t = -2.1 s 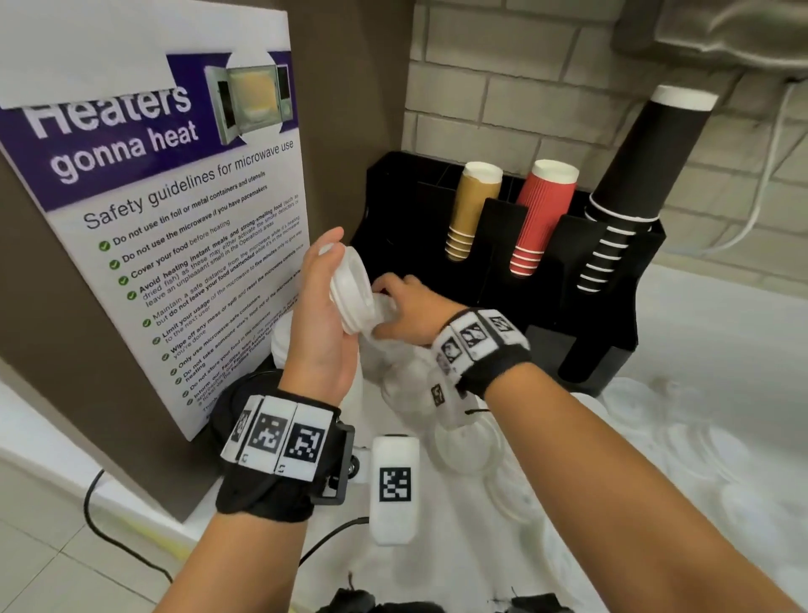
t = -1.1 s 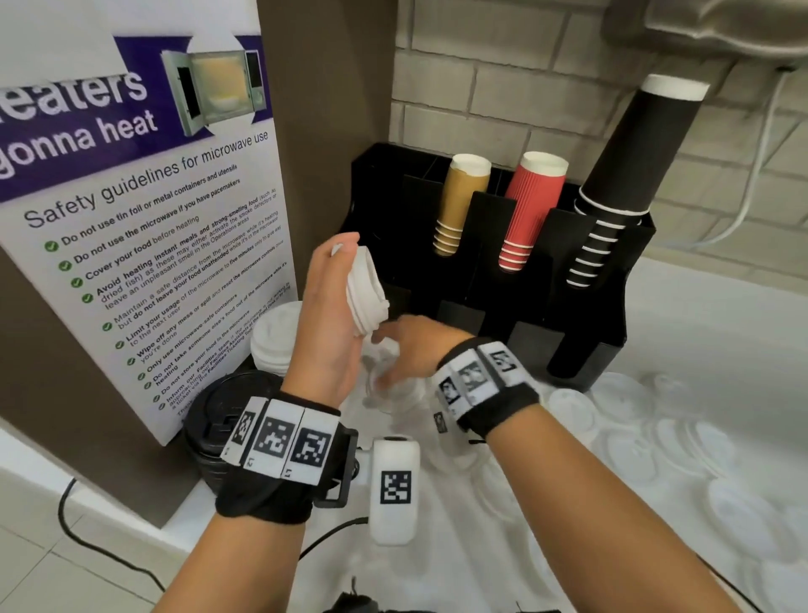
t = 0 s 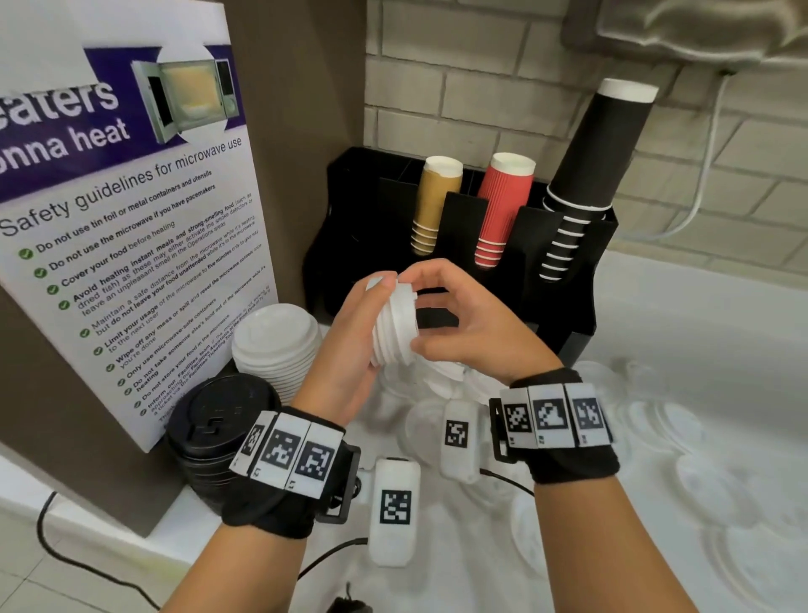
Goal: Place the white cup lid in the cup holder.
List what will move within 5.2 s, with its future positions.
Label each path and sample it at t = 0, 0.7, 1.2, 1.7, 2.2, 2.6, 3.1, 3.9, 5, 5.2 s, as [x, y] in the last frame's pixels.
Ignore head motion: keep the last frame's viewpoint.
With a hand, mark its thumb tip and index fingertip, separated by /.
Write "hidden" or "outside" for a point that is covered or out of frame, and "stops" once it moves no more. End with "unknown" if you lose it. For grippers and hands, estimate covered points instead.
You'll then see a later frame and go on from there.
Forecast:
stack of small white cup lids: [391, 325] [380, 322] [385, 327] [405, 331] [413, 340] [392, 331] [384, 336] [420, 342] [384, 316] [387, 316]
white cup lid: [442, 372] [436, 367] [435, 374] [438, 313] [428, 339] hidden hidden hidden hidden hidden
white cup lid: hidden hidden hidden [440, 384] [440, 384] [430, 392] [452, 366] [445, 341] hidden hidden
white cup lid: hidden hidden hidden hidden hidden hidden hidden [453, 397] [435, 337] [458, 283]
left hand: [392, 276]/[405, 271] [382, 283]/[383, 275] [387, 288]/[391, 278] [414, 287]/[423, 281] [415, 297]/[427, 291] [392, 296]/[392, 285] [383, 300]/[384, 293] [416, 302]/[419, 297] [385, 281]/[381, 274] [388, 278]/[383, 271]
right hand: [412, 345]/[400, 284] [425, 342]/[442, 340] [422, 352]/[440, 332] [435, 321]/[433, 277] [417, 358]/[422, 302] [411, 432]/[420, 376] [433, 399]/[435, 343] [433, 369]/[433, 298] [429, 372]/[413, 318] [440, 307]/[476, 261]

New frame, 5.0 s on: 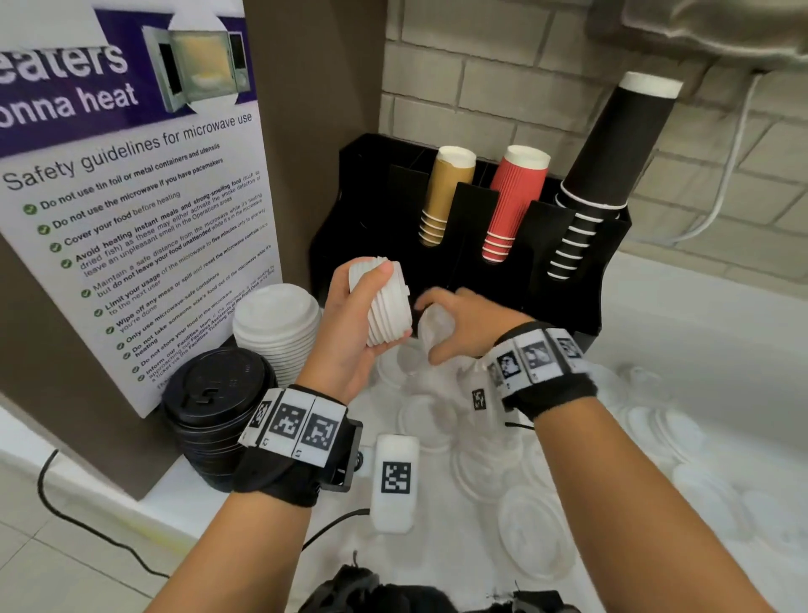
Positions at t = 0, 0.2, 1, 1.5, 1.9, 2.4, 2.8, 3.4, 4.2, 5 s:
stack of small white cup lids: [384, 301] [387, 301] [398, 313] [380, 296] [379, 292] [403, 306] [419, 324] [389, 321] [416, 335] [422, 334]
white cup lid: [436, 327] [460, 271] [417, 310] hidden hidden hidden hidden hidden hidden hidden
white cup lid: [401, 364] [401, 364] [401, 364] [397, 365] [401, 354] [435, 304] [443, 323] hidden hidden hidden
white cup lid: [427, 421] [427, 421] [427, 421] [427, 421] [427, 421] [427, 421] [427, 421] [417, 416] [451, 336] hidden
left hand: [387, 266]/[383, 258] [390, 263]/[385, 256] [402, 275]/[404, 270] [380, 262]/[377, 256] [380, 258]/[374, 252] [410, 276]/[405, 257] [433, 297]/[424, 276] [400, 305]/[385, 274] [428, 320]/[420, 291] [395, 305]/[426, 297]
right hand: [428, 361]/[415, 308] [440, 295]/[480, 251] [406, 332]/[415, 271] [386, 363]/[388, 327] [402, 364]/[390, 324] [435, 301]/[432, 267] [444, 326]/[442, 276] [416, 446]/[406, 389] [451, 337]/[452, 297] [486, 286]/[476, 287]

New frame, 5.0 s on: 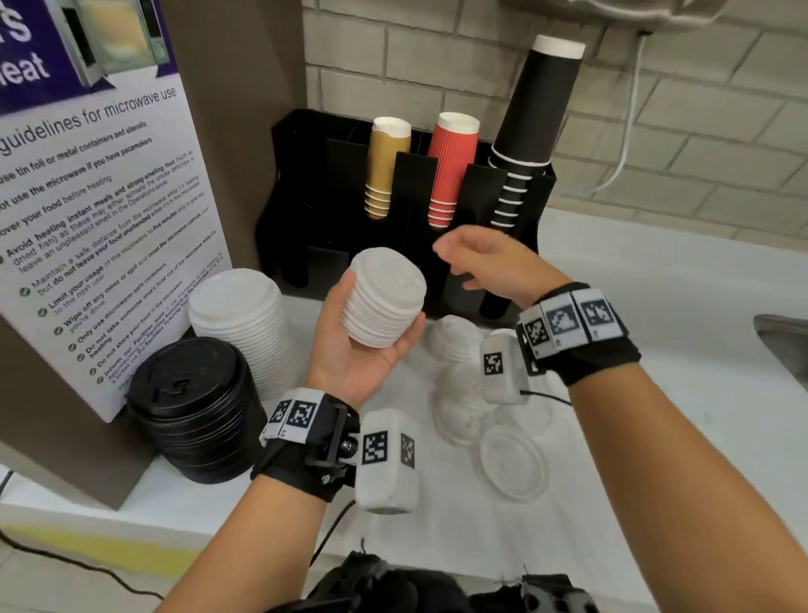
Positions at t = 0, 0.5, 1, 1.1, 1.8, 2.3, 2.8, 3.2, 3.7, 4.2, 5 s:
stack of small white cup lids: [384, 298] [375, 304] [385, 313] [392, 314] [397, 335] [395, 367] [391, 363] [393, 363] [397, 362] [389, 360] [391, 364]
white cup lid: [453, 336] [451, 336] [450, 274] [434, 268] [409, 316] [405, 350] hidden hidden hidden hidden hidden
white cup lid: hidden hidden [454, 342] [454, 342] [454, 342] [454, 342] [454, 342] [443, 342] [438, 304] [396, 346] [393, 350]
left hand: [355, 272]/[382, 264] [343, 281]/[384, 276] [350, 291]/[392, 291] [358, 291]/[398, 293] [380, 298]/[409, 306] [386, 326]/[401, 342] [392, 357]/[372, 311] [399, 385]/[372, 321] [406, 385]/[386, 335] [405, 385]/[364, 312] [400, 383]/[383, 326]
right hand: [436, 246]/[427, 248] [441, 343]/[445, 314] [446, 270]/[441, 248] [432, 264]/[421, 239] [391, 333]/[390, 292] [384, 372]/[393, 329] [438, 324]/[434, 295] [448, 366]/[429, 324] [432, 302]/[424, 279] [383, 367]/[374, 335] [411, 337]/[401, 322]

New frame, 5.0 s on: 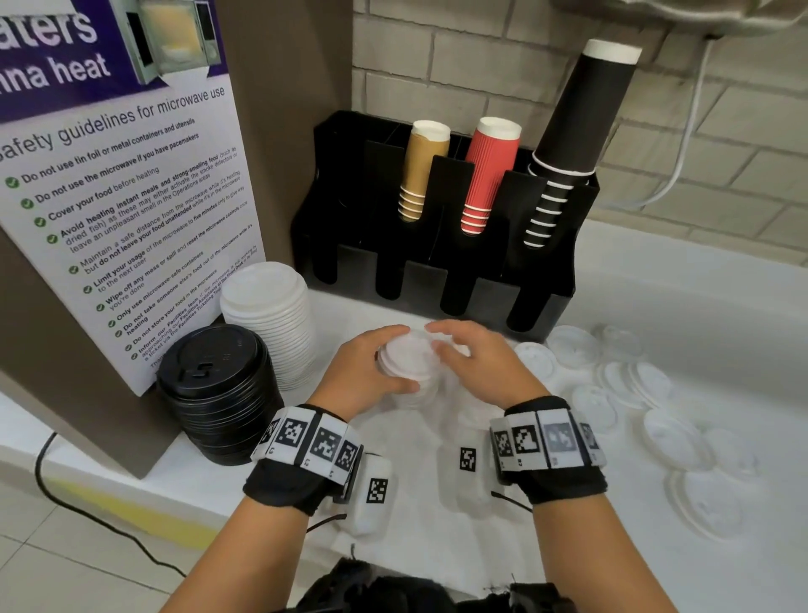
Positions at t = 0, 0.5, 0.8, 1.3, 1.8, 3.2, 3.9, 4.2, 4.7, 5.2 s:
stack of small white cup lids: [410, 368] [416, 368] [418, 367] [415, 364] [419, 363] [418, 354] [426, 360] stops
white cup lid: hidden [477, 394] [480, 365] [422, 354] hidden hidden hidden hidden hidden hidden
white cup lid: [473, 354] [473, 354] [473, 354] [473, 354] [473, 354] [425, 340] hidden hidden hidden hidden
white cup lid: [477, 430] [477, 430] [477, 430] [477, 430] [477, 430] [477, 430] [477, 430] [468, 425] [482, 344] [435, 351]
left hand: [418, 388]/[406, 329] [420, 388]/[404, 326] [423, 394]/[406, 326] [426, 395]/[396, 311] [427, 387]/[414, 329] [431, 383]/[399, 307] [440, 375]/[416, 320] [439, 373]/[415, 318] [446, 385]/[427, 332] [443, 385]/[419, 315]
right hand: [432, 343]/[424, 327] [472, 415]/[471, 374] [474, 381]/[479, 339] [414, 375]/[399, 341] [446, 317]/[442, 302] [410, 359]/[410, 323] [465, 421]/[471, 374] [471, 452]/[463, 398] [468, 363]/[471, 313] [423, 367]/[416, 329]

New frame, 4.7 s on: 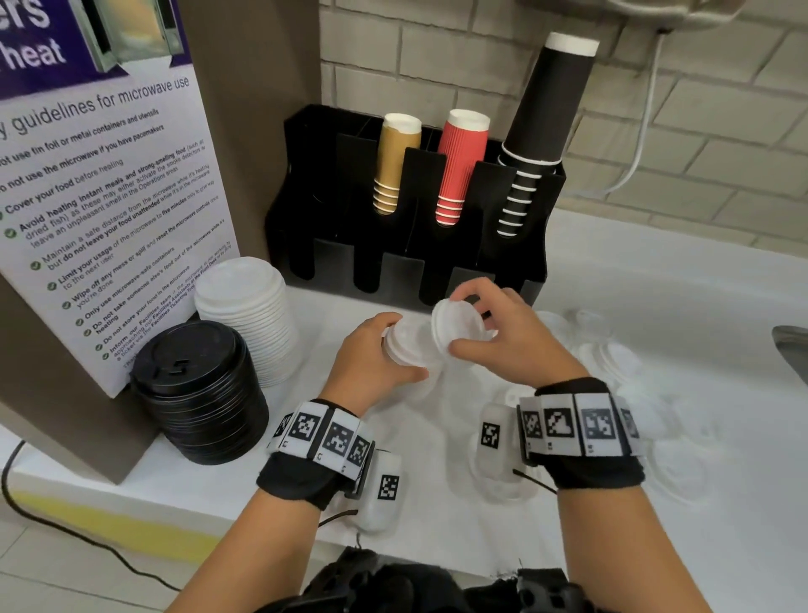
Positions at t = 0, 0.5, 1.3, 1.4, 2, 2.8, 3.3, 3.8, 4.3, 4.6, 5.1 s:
stack of small white cup lids: [413, 353] [409, 349] [422, 348] [426, 349] [434, 347] [435, 339] [441, 339] [443, 341] [448, 346] stops
white cup lid: [460, 327] [415, 337] hidden hidden hidden hidden hidden hidden hidden hidden hidden
large white cup lid: [504, 470] [504, 470] [504, 470] [504, 470] [494, 453] hidden hidden hidden hidden hidden hidden
white cup lid: [510, 344] [510, 344] [510, 344] [510, 344] [510, 344] hidden hidden [508, 343] [509, 320] [467, 326] [462, 330]
left hand: [427, 372]/[406, 322] [424, 372]/[398, 305] [431, 369]/[425, 328] [433, 365]/[425, 325] [447, 355]/[432, 320] [448, 361]/[411, 284] [450, 357]/[434, 316] [455, 350]/[432, 322] [459, 361]/[439, 318] [467, 369]/[448, 315] [469, 369]/[441, 297]
right hand: [447, 348]/[448, 300] [404, 355]/[395, 318] [456, 420]/[445, 350] [474, 447]/[461, 362] [492, 421]/[478, 420] [424, 340]/[437, 309] [433, 345]/[431, 325] [489, 354]/[512, 329] [502, 320]/[517, 313] [468, 330]/[471, 309] [446, 351]/[439, 315]

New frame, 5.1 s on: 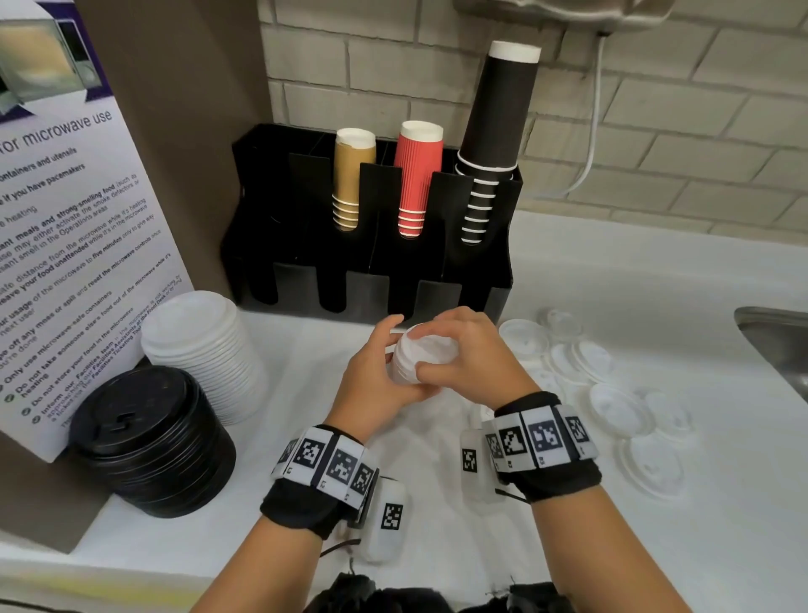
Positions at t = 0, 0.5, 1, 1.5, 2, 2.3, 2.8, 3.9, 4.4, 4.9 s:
stack of small white cup lids: [419, 364] [425, 364] [424, 365] [431, 363] [452, 366] [461, 359] [474, 363] [468, 352] [470, 361] [472, 361]
white cup lid: [490, 413] [490, 413] [494, 410] [461, 336] [465, 348] [475, 342] hidden hidden hidden hidden
white cup lid: hidden hidden [543, 388] hidden hidden hidden [543, 380] [492, 338] [481, 341] hidden
left hand: [440, 386]/[407, 314] [439, 382]/[421, 334] [435, 381]/[416, 336] [447, 381]/[426, 321] [473, 384]/[450, 334] [484, 381]/[454, 314] [487, 379]/[466, 322] [490, 376]/[435, 304] [486, 376]/[463, 322] [489, 367]/[464, 329]
right hand: [415, 370]/[406, 333] [469, 360]/[473, 341] [487, 441]/[475, 395] [461, 334]/[474, 311] [454, 360]/[449, 328] [458, 358]/[459, 326] [526, 396]/[528, 359] [471, 351]/[461, 326] [473, 332]/[473, 319] [515, 369]/[517, 365]

